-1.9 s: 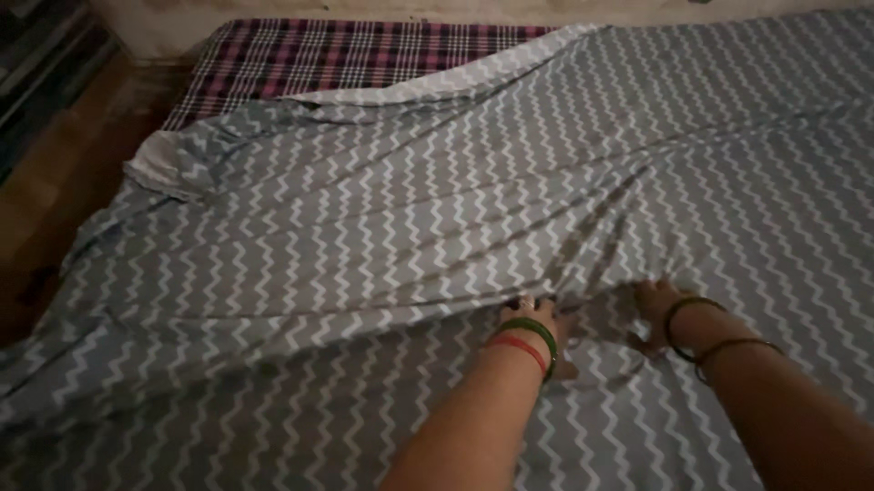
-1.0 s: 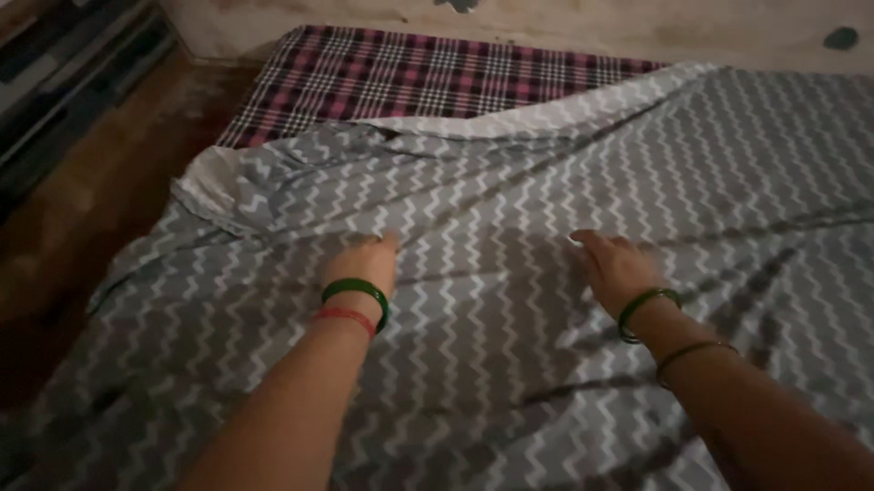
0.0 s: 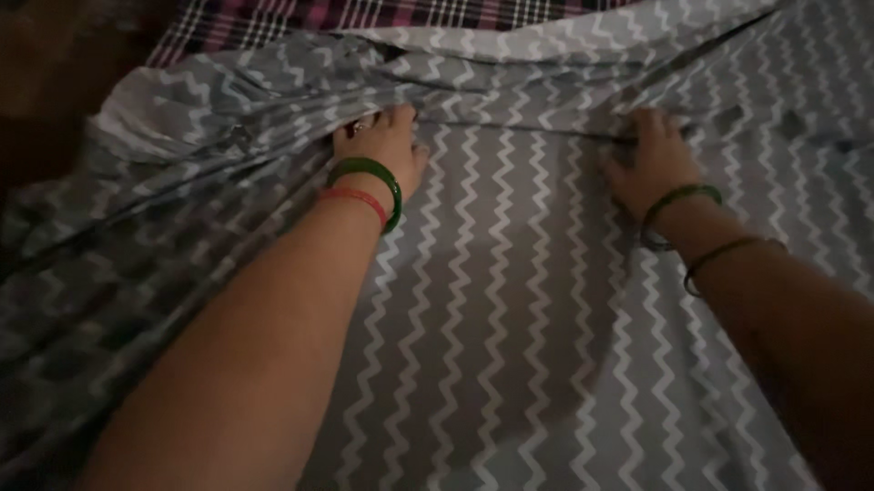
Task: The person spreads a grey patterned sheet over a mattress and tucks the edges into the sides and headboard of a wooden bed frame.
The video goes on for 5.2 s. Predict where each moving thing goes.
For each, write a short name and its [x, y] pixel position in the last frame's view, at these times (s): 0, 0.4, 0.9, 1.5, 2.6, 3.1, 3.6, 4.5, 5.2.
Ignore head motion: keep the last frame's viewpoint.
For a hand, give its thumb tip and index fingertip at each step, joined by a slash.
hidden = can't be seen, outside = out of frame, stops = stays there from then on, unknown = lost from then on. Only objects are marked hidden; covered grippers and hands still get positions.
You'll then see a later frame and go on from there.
grey zigzag-patterned sheet: [492, 252] [526, 251] [540, 268] [411, 290] [331, 210] [357, 221] [310, 216] [297, 201] [325, 154]
left hand: [418, 144]/[405, 109] [450, 170]/[425, 105] [448, 190]/[424, 135] [320, 364]/[305, 310] [222, 313]/[247, 314] [143, 236]/[126, 188] [30, 162]/[41, 165] [171, 108]/[179, 85] [158, 50]/[102, 11]
right hand: [610, 155]/[637, 123] [601, 201]/[635, 139] [802, 297]/[828, 272] [455, 332]/[492, 265] [294, 264]/[353, 209] [305, 298]/[346, 235] [320, 273]/[350, 244] [291, 139]/[299, 72] [351, 43]/outside

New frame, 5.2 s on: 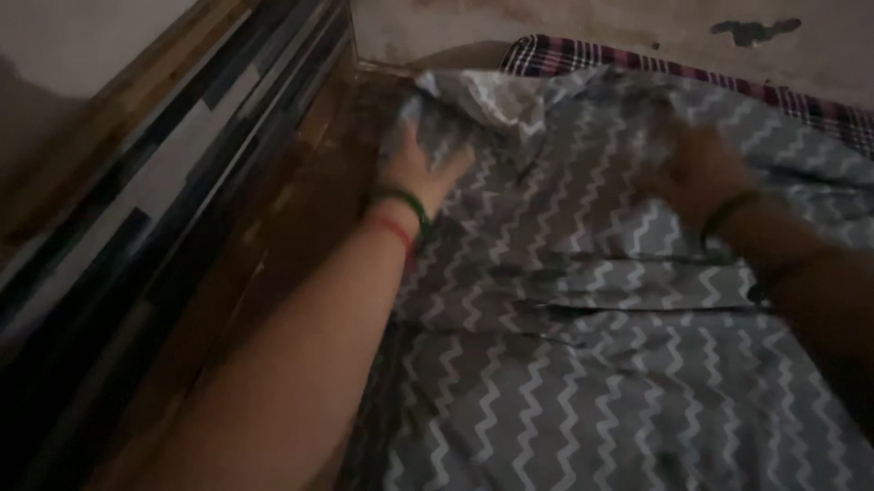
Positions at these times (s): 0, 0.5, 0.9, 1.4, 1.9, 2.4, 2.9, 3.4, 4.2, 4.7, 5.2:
grey zigzag-patterned sheet: [601, 273] [590, 300] [569, 304] [576, 305] [574, 302] [566, 311] [556, 391] outside outside outside outside
left hand: [473, 156]/[409, 108] [451, 173]/[441, 169] [490, 241]/[436, 190] [469, 242]/[422, 209] [468, 249]/[425, 217] [417, 335]/[389, 299] outside outside [376, 489]/[391, 471] outside outside
right hand: [636, 171]/[673, 112] [632, 190]/[657, 181] [643, 218]/[660, 168] [613, 267]/[618, 249] [639, 245]/[641, 235] [559, 307]/[576, 257] [523, 389]/[539, 333] [470, 468]/[485, 380] outside/[402, 478] outside outside

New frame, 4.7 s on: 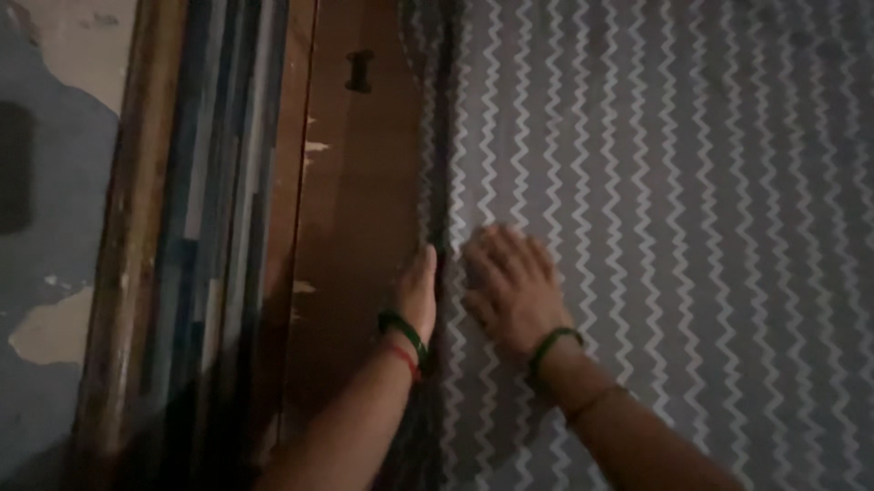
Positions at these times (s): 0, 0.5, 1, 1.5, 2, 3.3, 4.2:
grey zigzag-patterned sheet: [649, 239] [643, 259] [654, 258] [643, 257] [618, 245] [625, 208] [629, 219]
left hand: [428, 248]/[432, 248] [456, 257]/[475, 249] [541, 299]/[552, 284] [527, 179]/[512, 189] [557, 280]/[528, 275] [572, 206]/[576, 156] [570, 204]/[579, 157]
right hand: [476, 292]/[478, 241] [477, 274]/[479, 248] [527, 260]/[527, 229] [553, 247]/[564, 210] [559, 252]/[575, 206] [586, 210]/[606, 171] [586, 210]/[608, 174]

